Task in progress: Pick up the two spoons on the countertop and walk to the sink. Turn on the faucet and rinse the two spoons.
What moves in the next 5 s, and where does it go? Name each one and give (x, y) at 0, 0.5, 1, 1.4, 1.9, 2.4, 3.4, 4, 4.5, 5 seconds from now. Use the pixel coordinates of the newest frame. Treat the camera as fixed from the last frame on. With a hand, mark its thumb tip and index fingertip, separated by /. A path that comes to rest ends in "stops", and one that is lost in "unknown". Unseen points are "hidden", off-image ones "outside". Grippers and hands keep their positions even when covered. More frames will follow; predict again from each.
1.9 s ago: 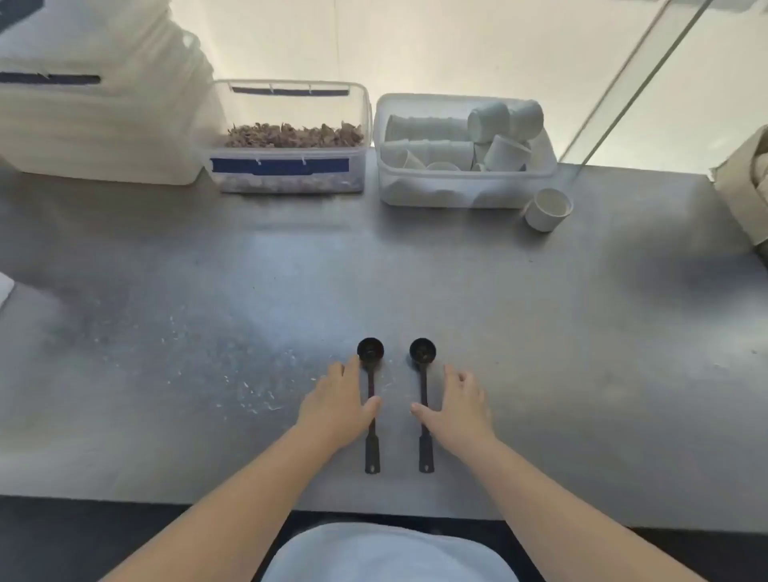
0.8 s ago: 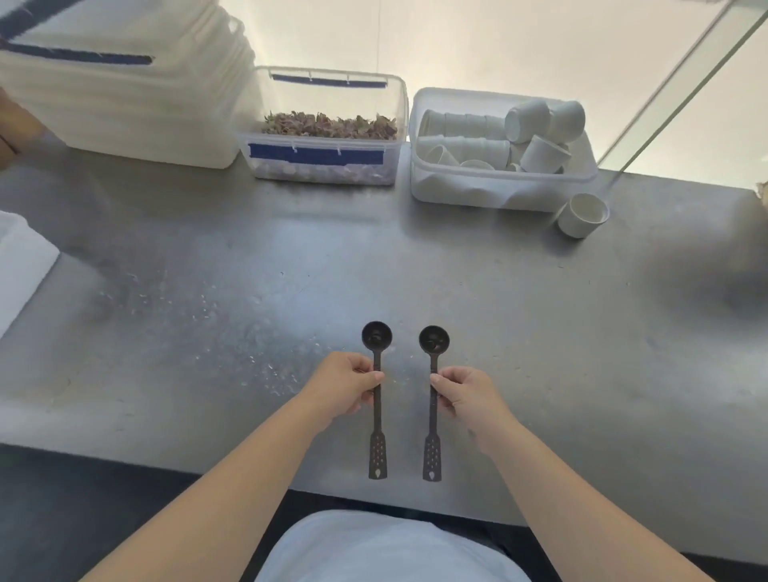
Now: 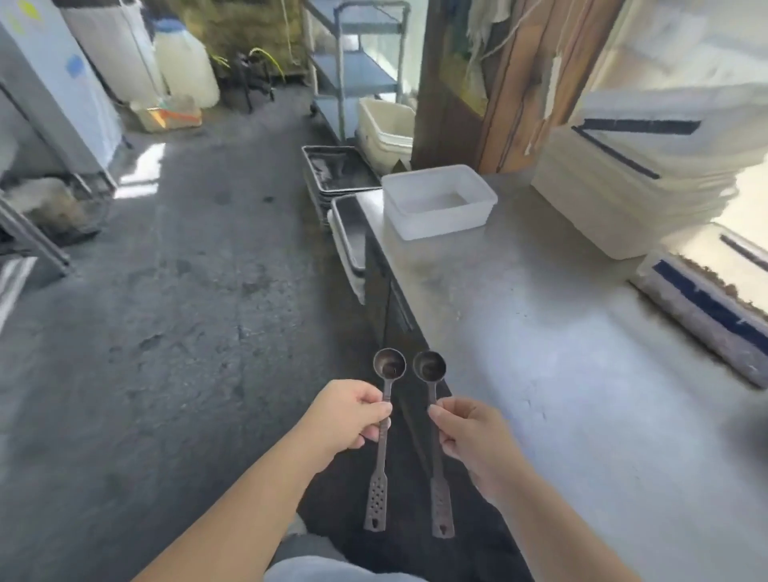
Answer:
dark long-handled measuring spoon: (384, 436) (108, 362) outside outside outside outside outside outside stops
dark long-handled measuring spoon: (436, 440) (166, 339) outside outside outside outside outside outside outside outside
left hand: (386, 406)/(388, 412) (112, 337)/(109, 340) outside outside outside outside outside outside outside outside
right hand: (429, 404)/(424, 421) (163, 321)/(158, 332) outside outside outside outside outside outside outside outside

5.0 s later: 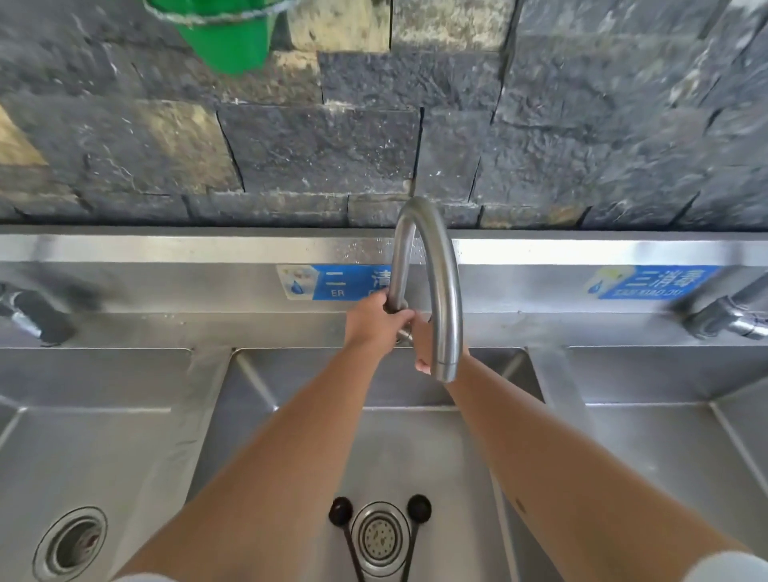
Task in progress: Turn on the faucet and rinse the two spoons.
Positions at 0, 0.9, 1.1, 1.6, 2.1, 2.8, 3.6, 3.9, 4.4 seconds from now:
dark long-handled measuring spoon: (412, 550) (412, 550) (412, 550) (412, 550) (412, 550) outside (454, 552) (442, 500) (416, 439)
left hand: (403, 311)/(400, 302) (416, 310)/(405, 298) (411, 312)/(404, 297) (401, 343)/(371, 318) (400, 552)/(409, 553) (416, 571)/(429, 569) (423, 480)/(440, 455) (437, 461)/(426, 403) (408, 403)/(406, 348)
right hand: (412, 313)/(412, 329) (424, 319)/(422, 328) (425, 320)/(423, 329) (419, 344)/(414, 362) (431, 540)/(432, 548) (432, 578)/outside (458, 546)/(449, 556) (441, 498)/(432, 510) (417, 440)/(399, 447)

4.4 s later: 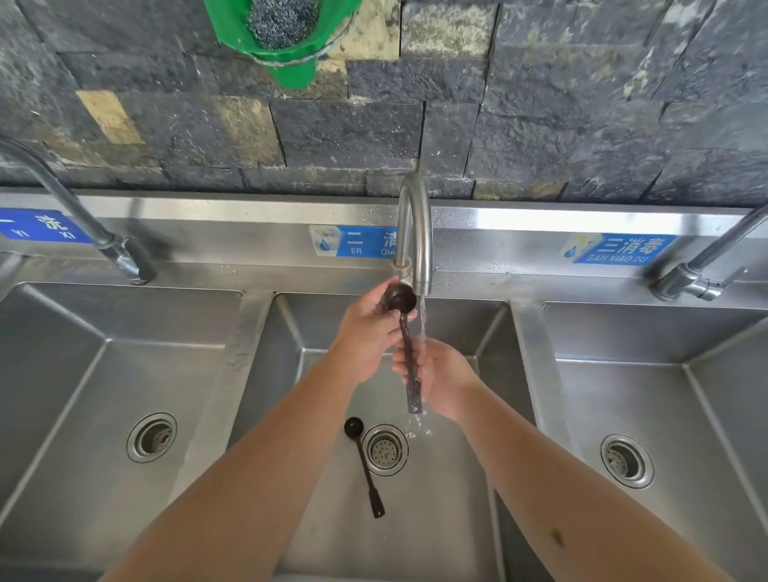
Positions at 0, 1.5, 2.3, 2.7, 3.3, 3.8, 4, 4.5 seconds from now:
dark long-handled measuring spoon: (408, 349) (445, 442) (419, 347) (400, 305) (403, 310) (443, 435) (495, 470) (668, 493)
left hand: (402, 322)/(403, 284) (427, 380)/(433, 367) (393, 287)/(406, 275) (368, 249)/(379, 237) (369, 267)/(371, 252) (444, 378)/(434, 357) (484, 421)/(483, 402) (661, 469)/(656, 454)
right hand: (408, 349)/(395, 351) (443, 462)/(435, 436) (426, 353)/(415, 347) (414, 313)/(395, 306) (406, 327)/(401, 313) (438, 450)/(437, 439) (494, 484)/(483, 474) (660, 505)/(651, 497)

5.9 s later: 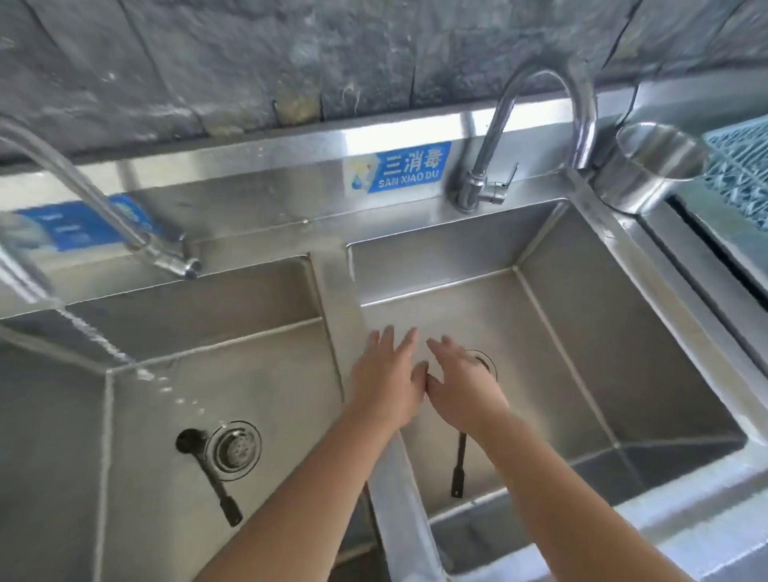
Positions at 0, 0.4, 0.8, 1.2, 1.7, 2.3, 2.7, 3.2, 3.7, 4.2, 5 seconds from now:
dark long-handled measuring spoon: (211, 476) (211, 476) (211, 477) (222, 471) (246, 468) (243, 455) (228, 446) (197, 394) (160, 333) (132, 319) (215, 449)
left hand: (421, 359)/(411, 324) (204, 432)/(196, 406) (194, 453)/(202, 458) (199, 451)/(208, 446) (212, 427)/(209, 395) (208, 398)/(204, 386) (181, 401)/(186, 375) (170, 364)/(182, 365) (129, 306)/(128, 305) (108, 304)/(114, 284) (171, 391)/(170, 358)
right hand: (427, 372)/(429, 337) (193, 470)/(212, 399) (208, 471)/(210, 470) (203, 468)/(201, 474) (208, 460)/(202, 473) (205, 459)/(187, 449) (196, 444)/(179, 442) (164, 390)/(143, 385) (146, 353)/(122, 356) (113, 337)/(84, 341) (198, 491)/(177, 481)

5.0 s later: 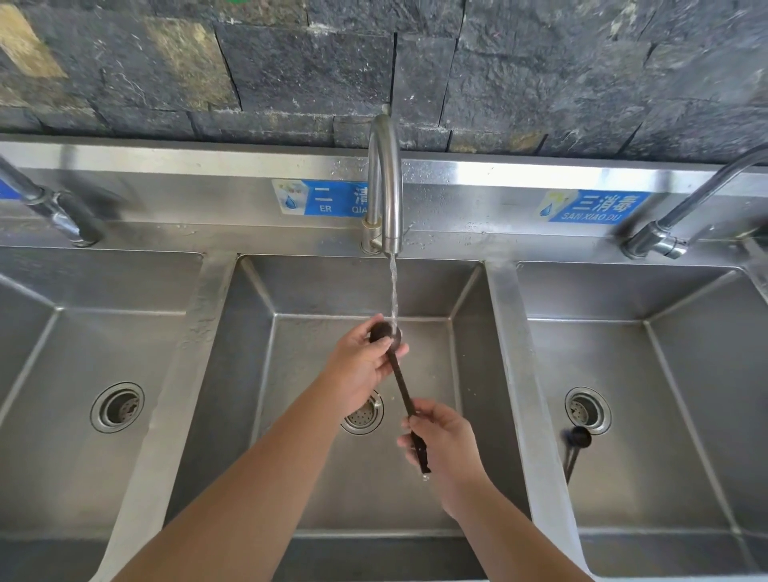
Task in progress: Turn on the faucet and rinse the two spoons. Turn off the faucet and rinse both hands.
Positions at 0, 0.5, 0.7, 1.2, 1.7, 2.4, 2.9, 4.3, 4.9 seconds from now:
dark long-handled measuring spoon: (406, 398) (388, 300) (368, 268) (375, 340) (445, 461) (615, 432) (569, 434) (553, 441) (553, 441)
left hand: (391, 343)/(387, 317) (391, 296)/(396, 284) (373, 271)/(381, 254) (375, 340)/(381, 327) (449, 463)/(458, 459) (612, 423)/(609, 418) (561, 433)/(568, 433) (483, 351)/(461, 309) (374, 245)/(372, 218)
right hand: (408, 425)/(402, 411) (398, 319)/(389, 310) (384, 286)/(371, 289) (387, 364)/(375, 349) (462, 505)/(447, 482) (604, 447)/(605, 444) (566, 447)/(566, 450) (479, 361)/(482, 315) unknown

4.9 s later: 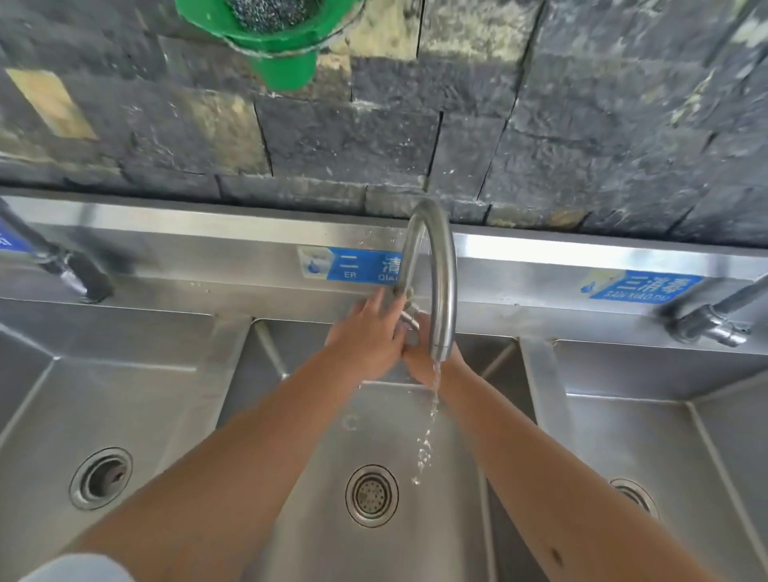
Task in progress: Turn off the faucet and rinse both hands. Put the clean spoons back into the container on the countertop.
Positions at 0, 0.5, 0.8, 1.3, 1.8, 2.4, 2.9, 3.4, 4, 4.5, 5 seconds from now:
dark long-handled measuring spoon: (598, 554) (598, 554) (598, 554) (598, 554) (598, 554) (598, 554) (596, 556) (589, 554) (700, 556) outside hidden
left hand: (404, 327)/(402, 294) (390, 341)/(416, 289) (399, 345)/(415, 288) (390, 383)/(406, 338) (502, 500)/(519, 439) (674, 578)/(672, 545) (614, 550)/(590, 533) (590, 541)/(594, 543) (704, 530)/(726, 544) outside unknown

